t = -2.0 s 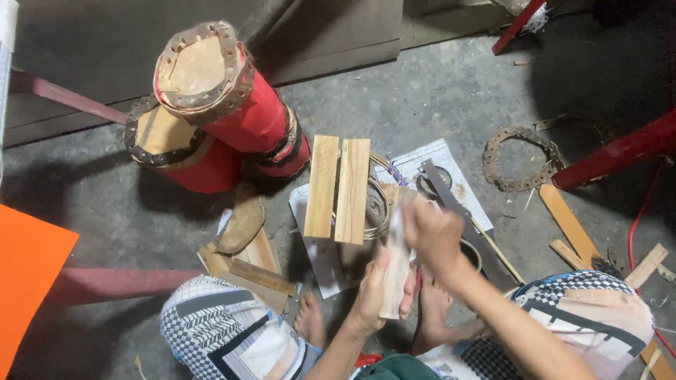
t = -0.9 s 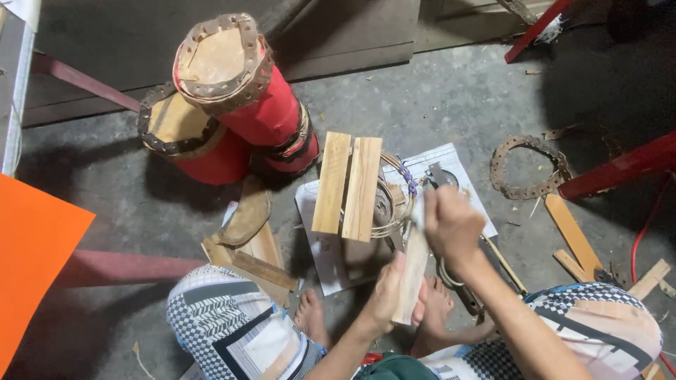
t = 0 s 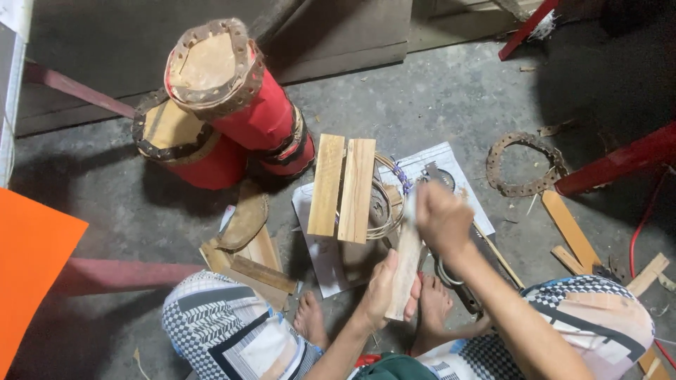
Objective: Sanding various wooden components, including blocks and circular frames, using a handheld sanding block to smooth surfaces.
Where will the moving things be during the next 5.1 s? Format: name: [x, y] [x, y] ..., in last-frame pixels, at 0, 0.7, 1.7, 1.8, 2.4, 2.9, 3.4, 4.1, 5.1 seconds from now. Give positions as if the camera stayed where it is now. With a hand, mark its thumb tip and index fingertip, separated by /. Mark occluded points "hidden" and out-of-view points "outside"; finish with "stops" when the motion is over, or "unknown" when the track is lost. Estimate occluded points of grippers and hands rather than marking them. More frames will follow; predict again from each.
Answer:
grey-brown wooden slat: [406, 264] [403, 255] [269, 228] [259, 232] [425, 241] [384, 228] [370, 227] [403, 208] [443, 198]
sandpaper piece with printed white back: [412, 206] [396, 240] [419, 283] [422, 295] [415, 297] stops
pair of yellowish wooden slats: [341, 188] [341, 188] [341, 188] [341, 188] [341, 188] [342, 188] [331, 188] [273, 218] [285, 244]
left hand: [393, 248]/[418, 289] [391, 246]/[418, 292] [265, 236]/[281, 226] [254, 239]/[270, 229] [366, 244]/[366, 241] [316, 205]/[305, 198] [312, 213]/[311, 212] [280, 235]/[263, 230] [283, 263]/[270, 258]
right hand: [421, 193]/[423, 216] [418, 211]/[418, 228] [415, 274]/[414, 274] [417, 275]/[420, 271] [427, 215]/[410, 217] [372, 186]/[358, 186] [360, 189]/[347, 188] [406, 174]/[391, 170] [431, 163]/[432, 161]

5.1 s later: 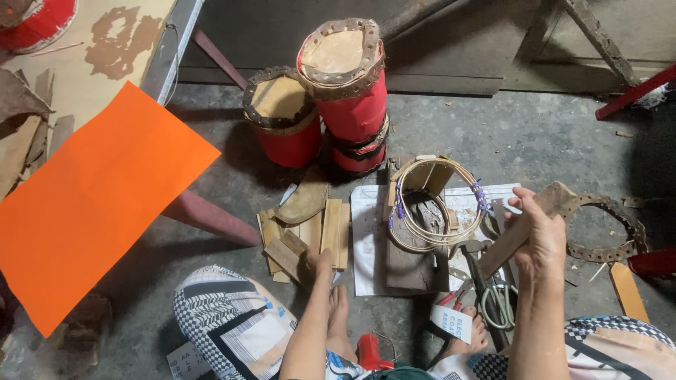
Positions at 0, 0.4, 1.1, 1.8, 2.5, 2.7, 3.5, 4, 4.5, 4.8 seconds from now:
grey-brown wooden slat: [522, 230] [521, 233] [525, 234] [519, 233] [516, 233] [515, 232] [514, 231] [513, 228] [500, 234] [491, 234]
left hand: [326, 251]/[315, 243] [298, 232]/[298, 226] [282, 206]/[280, 205] [278, 199]/[281, 197] [290, 184]/[290, 188] [288, 186]/[287, 187] [294, 192]/[284, 185] [289, 198]/[268, 184] [341, 178]/[340, 172] [413, 179]/[393, 162]
right hand: [519, 193]/[518, 192] [517, 199]/[517, 196] [523, 201]/[519, 200] [519, 201]/[518, 200] [515, 201]/[513, 201] [513, 202]/[512, 201] [511, 201]/[510, 199] [510, 197]/[510, 197] [498, 197]/[495, 197] [492, 197]/[488, 198]

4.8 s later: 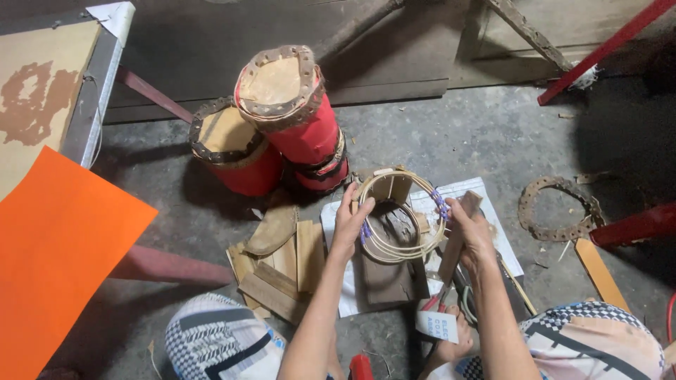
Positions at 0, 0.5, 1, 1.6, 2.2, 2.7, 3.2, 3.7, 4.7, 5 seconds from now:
grey-brown wooden slat: [458, 236] [452, 240] [458, 256] [451, 244] [411, 250] [391, 238] [390, 236] [393, 238] stops
drum frame of bamboo hoops and slats: [399, 214] [398, 213] [386, 204] [391, 212] [366, 214] [366, 223] [377, 223] [378, 227] stops
hand saw with long dark blade: [507, 280] [507, 280] [507, 280] [507, 280] [507, 280] [507, 280] [507, 280] [507, 280] [490, 251] [489, 250]
left hand: [374, 198]/[353, 181] [369, 204]/[364, 181] [364, 216]/[347, 195] [368, 243]/[354, 226] [360, 254]/[344, 239] [363, 264]/[350, 251] [371, 264]/[363, 255] [369, 270]/[369, 260] [381, 269]/[372, 263] [382, 271]/[371, 263]
right hand: [453, 202]/[450, 201] [446, 204]/[441, 203] [454, 218]/[454, 223] [447, 216]/[454, 205] [416, 234]/[423, 229] [404, 227]/[404, 219] [410, 240]/[405, 233] [416, 249]/[410, 242] [501, 264]/[502, 263] [510, 265]/[506, 267]

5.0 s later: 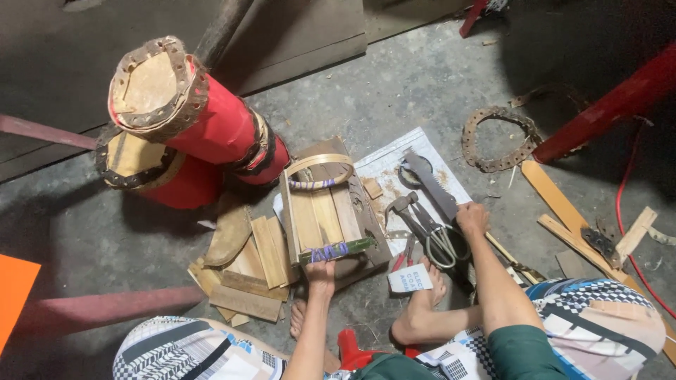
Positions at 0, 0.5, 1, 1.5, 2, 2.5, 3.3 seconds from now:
hand saw with long dark blade: [439, 196] [461, 185] [469, 197] stops
right hand: [465, 204]/[463, 208] [464, 196]/[472, 186] [424, 187]/[423, 180] [421, 186]/[414, 179] [419, 185]/[415, 178] [415, 177]/[416, 177] [421, 178]/[419, 181]

